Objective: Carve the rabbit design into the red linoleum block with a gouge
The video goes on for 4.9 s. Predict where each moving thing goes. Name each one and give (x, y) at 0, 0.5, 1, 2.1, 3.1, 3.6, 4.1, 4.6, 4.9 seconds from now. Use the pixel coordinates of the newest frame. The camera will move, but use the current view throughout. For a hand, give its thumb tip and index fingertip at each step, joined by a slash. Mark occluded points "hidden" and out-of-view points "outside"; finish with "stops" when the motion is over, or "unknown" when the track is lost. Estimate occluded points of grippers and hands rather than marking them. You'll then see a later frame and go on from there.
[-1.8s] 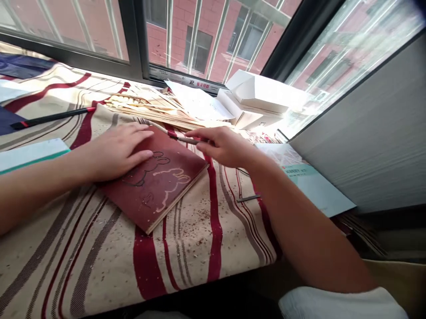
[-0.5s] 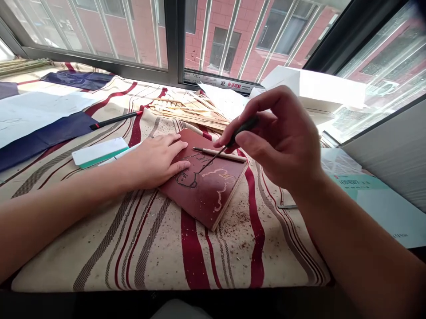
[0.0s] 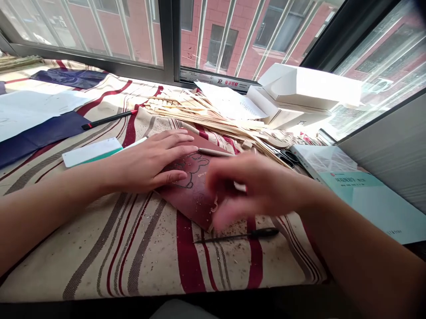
red linoleum block with rabbit design: (194, 182) (196, 177) (201, 165) stops
thin metal tool with black handle: (240, 236) (230, 227) (247, 179) (266, 191) (263, 193) (263, 192) (264, 193) (264, 194) (256, 190)
left hand: (187, 175)/(197, 153) (169, 202)/(191, 157) (202, 196)/(196, 156) (198, 196)/(202, 163) stops
right hand: (209, 227)/(214, 216) (240, 219)/(232, 225) (247, 178)/(227, 162) (241, 200)/(218, 175) (241, 201)/(219, 176) (242, 201)/(219, 175) (244, 202)/(220, 177) (244, 201)/(220, 176) (247, 191)/(225, 170)

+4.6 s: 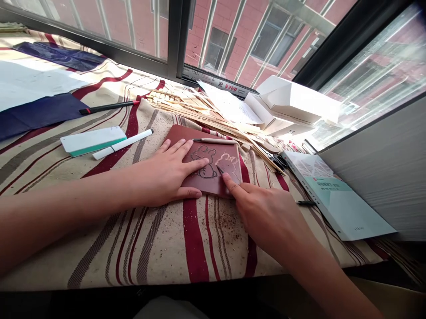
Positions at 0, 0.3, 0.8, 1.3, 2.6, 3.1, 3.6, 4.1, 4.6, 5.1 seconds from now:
right hand: (244, 196)/(222, 173) (248, 187)/(227, 167) (246, 190)/(225, 172) (246, 192)/(226, 174) (247, 193)/(225, 175) (246, 190)/(223, 173) (249, 189)/(226, 173) (252, 188)/(228, 174) (252, 190)/(226, 173) (248, 192)/(222, 172)

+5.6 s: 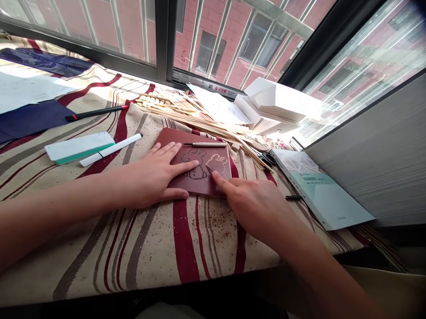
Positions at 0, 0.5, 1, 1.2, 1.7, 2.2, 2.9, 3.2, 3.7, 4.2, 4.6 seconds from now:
red linoleum block with rabbit design: (192, 163) (192, 163) (192, 163) (186, 167) (182, 167) (180, 169) (179, 169) (179, 169) (179, 169) (179, 169) (181, 174)
wooden-handled carving gouge: (205, 144) (205, 144) (211, 146) (227, 136) (217, 131) (201, 139) (195, 138) (197, 140) (208, 138) stops
thin metal tool with black handle: (250, 187) (249, 167) (250, 174) stops
left hand: (188, 195)/(194, 164) (189, 195)/(193, 164) (180, 194)/(188, 165) (169, 190)/(182, 166) (154, 184)/(173, 167) (165, 188)/(183, 166) (168, 188)/(180, 152) (167, 189)/(180, 151) (163, 189)/(180, 153) (215, 143)/(215, 143) (214, 149)/(210, 145)
right hand: (236, 195)/(213, 174) (251, 160)/(239, 146) (219, 148)/(214, 147) (225, 136)/(224, 134) (211, 105)/(215, 116) (190, 98)/(204, 126) (181, 103)/(195, 128) (182, 105)/(197, 127) (205, 86)/(209, 127) (210, 103)/(196, 116) (212, 157)/(208, 157)

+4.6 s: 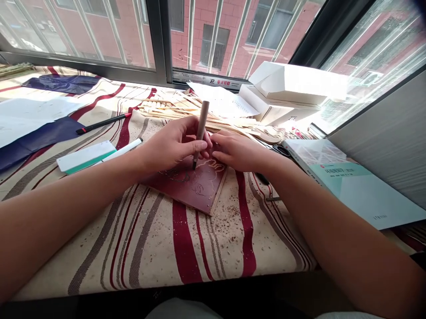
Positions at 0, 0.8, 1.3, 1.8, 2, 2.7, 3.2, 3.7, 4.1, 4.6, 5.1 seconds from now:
red linoleum block with rabbit design: (183, 174) (175, 178) stops
wooden-handled carving gouge: (200, 135) (194, 143) (193, 142) (202, 148) (202, 148) (183, 138) (191, 140) (186, 141) (181, 143) (185, 142) (186, 142)
left hand: (210, 146)/(206, 142) (213, 126)/(205, 144) (203, 110)/(197, 135) (232, 124)/(210, 150) (226, 123)/(209, 147) (199, 107)/(190, 130) (201, 108)/(196, 134) (191, 104)/(188, 133) (200, 104)/(187, 135) (204, 107)/(192, 139) (203, 104)/(191, 137)
right hand: (214, 154)/(210, 154) (211, 191)/(191, 164) (211, 190)/(191, 163) (211, 190)/(192, 169) (212, 191)/(193, 171) (210, 189)/(190, 157) (210, 190)/(188, 159) (210, 188)/(191, 154) (211, 188)/(193, 155) (211, 191)/(191, 155) (211, 190)/(188, 159)

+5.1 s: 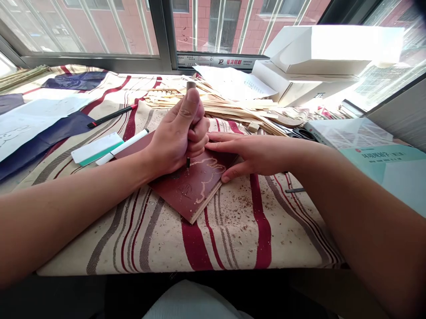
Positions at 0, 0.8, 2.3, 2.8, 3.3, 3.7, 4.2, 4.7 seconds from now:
wooden-handled carving gouge: (189, 128) (163, 114) (213, 142) (203, 136) (205, 137) (195, 132) (185, 129) (183, 129)
left hand: (206, 80)/(195, 121) (166, 25)/(179, 102) (271, 142)/(223, 156) (228, 112)/(211, 130) (234, 105)/(213, 137) (209, 88)/(199, 124) (191, 82)/(188, 119) (193, 74)/(187, 121)
right hand: (220, 180)/(194, 148) (202, 195)/(179, 191) (224, 179)/(212, 170) (223, 179)/(205, 159) unknown

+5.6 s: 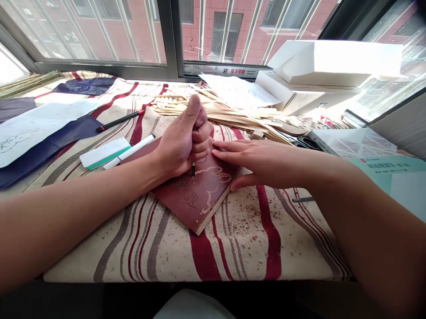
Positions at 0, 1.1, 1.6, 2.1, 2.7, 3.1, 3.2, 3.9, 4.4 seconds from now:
wooden-handled carving gouge: (194, 138) (208, 141) (215, 142) (202, 140) (203, 134) (199, 133) (203, 140) (208, 138) (199, 135)
left hand: (204, 86)/(198, 126) (242, 104)/(217, 141) (242, 111)/(229, 142) (212, 95)/(208, 127) (200, 86)/(203, 127) (224, 73)/(202, 130) (236, 88)/(208, 138) (249, 81)/(213, 141) (216, 64)/(198, 133)
right hand: (230, 184)/(209, 155) (229, 186)/(207, 164) (228, 185)/(211, 169) (227, 185)/(206, 162) (228, 186)/(207, 162) (228, 185)/(205, 158) (227, 186)/(206, 160) (228, 186)/(209, 166) (227, 184)/(205, 164)

